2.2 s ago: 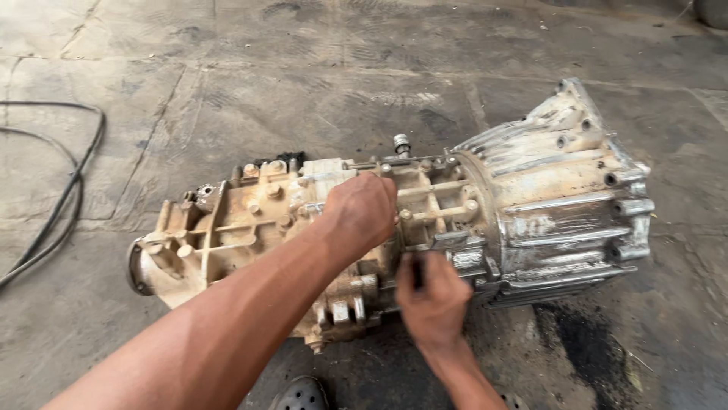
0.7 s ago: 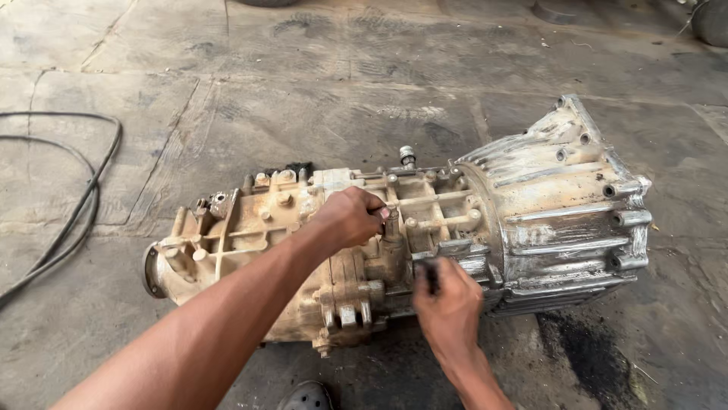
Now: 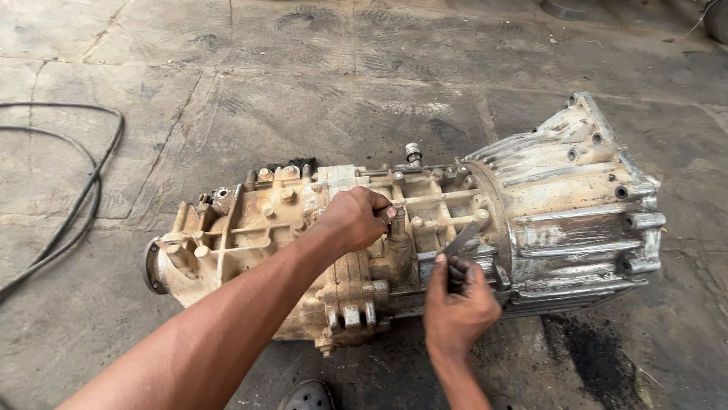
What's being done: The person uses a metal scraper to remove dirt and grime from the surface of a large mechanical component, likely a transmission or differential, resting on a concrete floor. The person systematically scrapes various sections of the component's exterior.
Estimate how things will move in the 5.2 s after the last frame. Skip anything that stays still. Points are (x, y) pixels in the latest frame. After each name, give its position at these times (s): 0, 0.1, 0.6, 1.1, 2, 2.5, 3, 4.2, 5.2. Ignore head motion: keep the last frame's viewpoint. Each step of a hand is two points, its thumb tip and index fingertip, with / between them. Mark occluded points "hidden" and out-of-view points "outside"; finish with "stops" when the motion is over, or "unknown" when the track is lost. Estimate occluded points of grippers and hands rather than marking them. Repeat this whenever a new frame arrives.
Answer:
flat metal scraper blade: (460, 241) (426, 269) (475, 268) (481, 265) (497, 253) (501, 240) (502, 250) (503, 247) (495, 302)
right hand: (438, 255)/(442, 260) (425, 261)/(429, 261) (452, 272)/(454, 272) (452, 264)/(460, 262) (472, 259)/(479, 261) (475, 255)/(481, 260) (474, 254)/(479, 258) (477, 257)/(481, 260) (492, 266)/(476, 263)

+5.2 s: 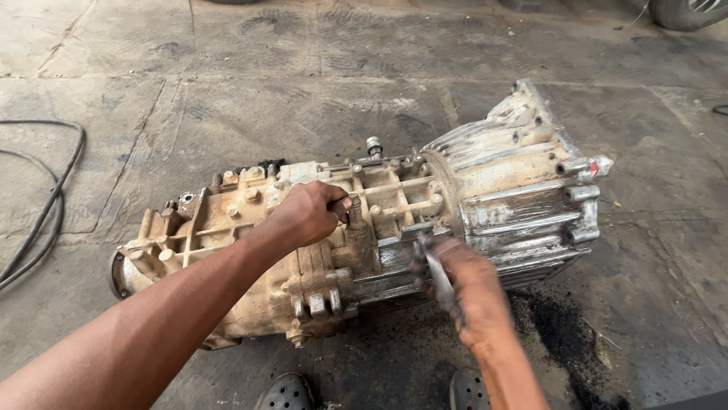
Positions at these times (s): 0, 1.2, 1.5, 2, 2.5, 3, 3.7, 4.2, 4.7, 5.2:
flat metal scraper blade: (440, 279) (422, 280) (404, 287) (411, 285) (408, 286) (420, 278) (415, 275) (390, 290) (384, 281) (368, 288)
left hand: (348, 201)/(341, 220) (341, 199)/(344, 202) (339, 195)/(346, 203) (341, 195)/(344, 203) (342, 201)/(345, 205) (340, 199)/(341, 211) (339, 189)/(340, 211) (336, 190)/(340, 212) (346, 193)/(341, 212) (345, 191)/(339, 211)
right hand: (435, 247)/(423, 246) (412, 278)/(414, 277) (397, 278)/(401, 278) (401, 278)/(405, 277) (400, 276)/(405, 273) (415, 273)/(418, 269) (411, 274)/(416, 268) (385, 285)/(390, 279) (384, 285)/(385, 269) (370, 302)/(373, 282)

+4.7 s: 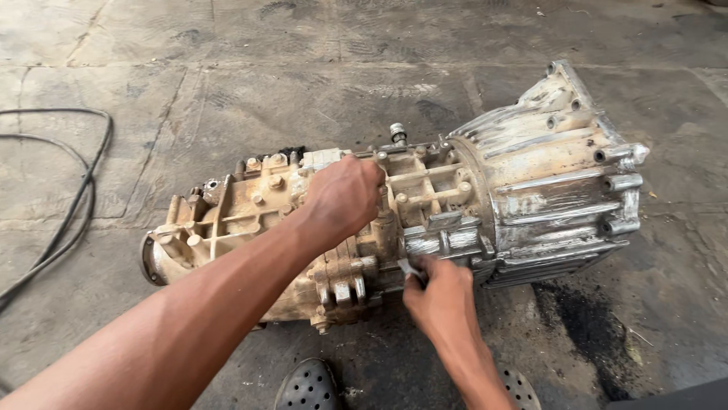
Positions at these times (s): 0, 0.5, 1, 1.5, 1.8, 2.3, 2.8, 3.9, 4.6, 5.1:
flat metal scraper blade: (412, 270) (395, 277) (393, 264) (408, 288) (392, 294) (415, 278) (422, 263) (388, 279) (380, 280) (409, 250)
right hand: (412, 275)/(413, 258) (396, 292)/(400, 271) (393, 275)/(395, 258) (395, 284)/(401, 278) (383, 295)/(384, 292) (405, 278)/(412, 279) (411, 266)/(411, 254) (377, 274)/(383, 265) (372, 279)/(377, 271) (397, 267)/(402, 258)

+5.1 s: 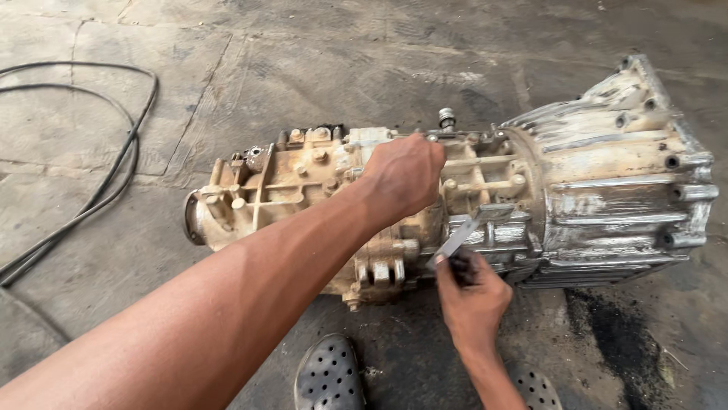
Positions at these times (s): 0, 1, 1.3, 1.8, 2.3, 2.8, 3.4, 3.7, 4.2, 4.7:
flat metal scraper blade: (454, 241) (444, 257) (448, 254) (456, 263) (451, 278) (448, 267) (447, 274) (449, 264) (443, 258) (479, 250)
left hand: (421, 170)/(419, 175) (424, 164)/(418, 176) (418, 162)/(409, 182) (414, 164)/(412, 183) (418, 172)/(411, 191) (416, 184)/(413, 189) (414, 182)/(411, 190) (422, 181)/(414, 192) (429, 178)/(419, 183) (414, 184)/(409, 190)
right hand: (439, 258)/(445, 248) (433, 264)/(437, 266) (433, 263)/(437, 264) (435, 260)/(439, 262) (434, 266)/(438, 272) (435, 267)/(442, 264) (427, 270)/(437, 272) (432, 264)/(440, 273) (425, 262)/(437, 258) (464, 250)/(473, 245)

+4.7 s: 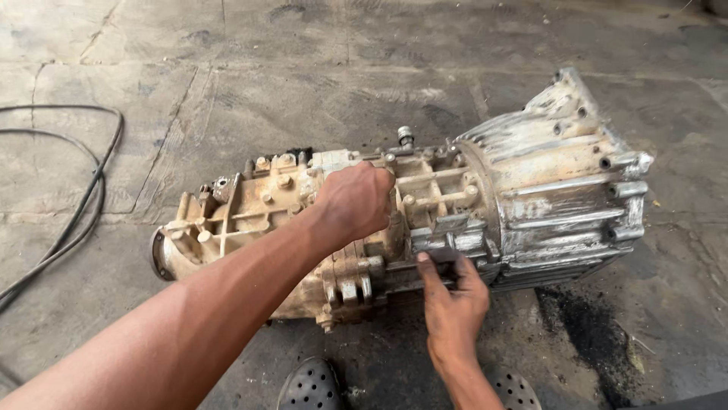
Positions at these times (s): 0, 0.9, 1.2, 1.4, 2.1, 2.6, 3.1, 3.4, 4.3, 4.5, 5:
flat metal scraper blade: (439, 256) (350, 303) (357, 290) (356, 301) (376, 290) (372, 289) (385, 267) (420, 277) (370, 306) (365, 305) (365, 302)
left hand: (376, 200)/(372, 206) (381, 206)/(394, 183) (381, 208)/(389, 193) (378, 202)/(380, 198) (373, 197)/(371, 205) (373, 197)/(375, 203) (375, 198)/(375, 206) (343, 222)/(323, 222) (340, 308)/(338, 306) (339, 307)/(340, 307) (339, 302)/(345, 306)
right hand: (425, 258)/(433, 252) (354, 311)/(355, 304) (364, 300)/(362, 294) (359, 305)/(352, 298) (377, 301)/(377, 294) (374, 299)/(374, 293) (392, 285)/(395, 267) (426, 284)/(426, 273) (382, 311)/(381, 309) (376, 304)/(377, 302) (375, 303)/(377, 300)

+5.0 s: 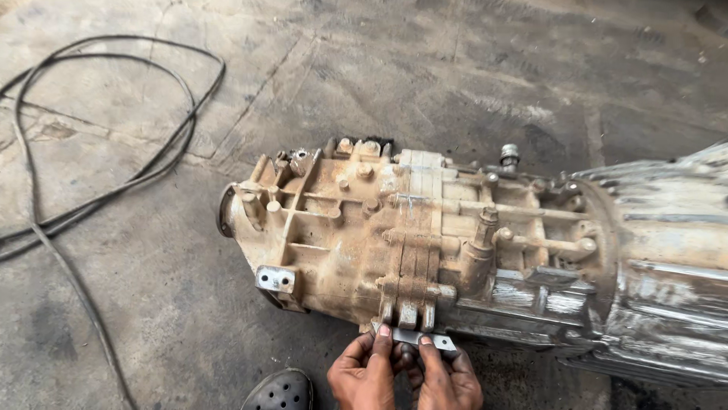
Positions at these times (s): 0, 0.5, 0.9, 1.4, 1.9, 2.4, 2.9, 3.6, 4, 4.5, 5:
flat metal scraper blade: (413, 337) (412, 333) (413, 333) (417, 336) (428, 317) (428, 345) (452, 363) (439, 358) (443, 345) (440, 339) (439, 348)
left hand: (383, 328)/(389, 334) (385, 329)/(388, 333) (385, 324)/(387, 327) (386, 327)/(391, 334) (397, 325)/(399, 326) (398, 337)/(400, 336) (415, 356)/(421, 362) (415, 354)/(419, 354) (421, 343)/(430, 345) (415, 340)/(423, 343) (416, 340)/(418, 335)
right hand: (425, 342)/(426, 338) (426, 338)/(428, 336) (427, 333)/(429, 329) (428, 337)/(431, 336) (443, 340)/(444, 334) (439, 346)/(437, 341) (463, 359)/(456, 359) (455, 362)/(447, 360) (466, 350)/(457, 349) stops

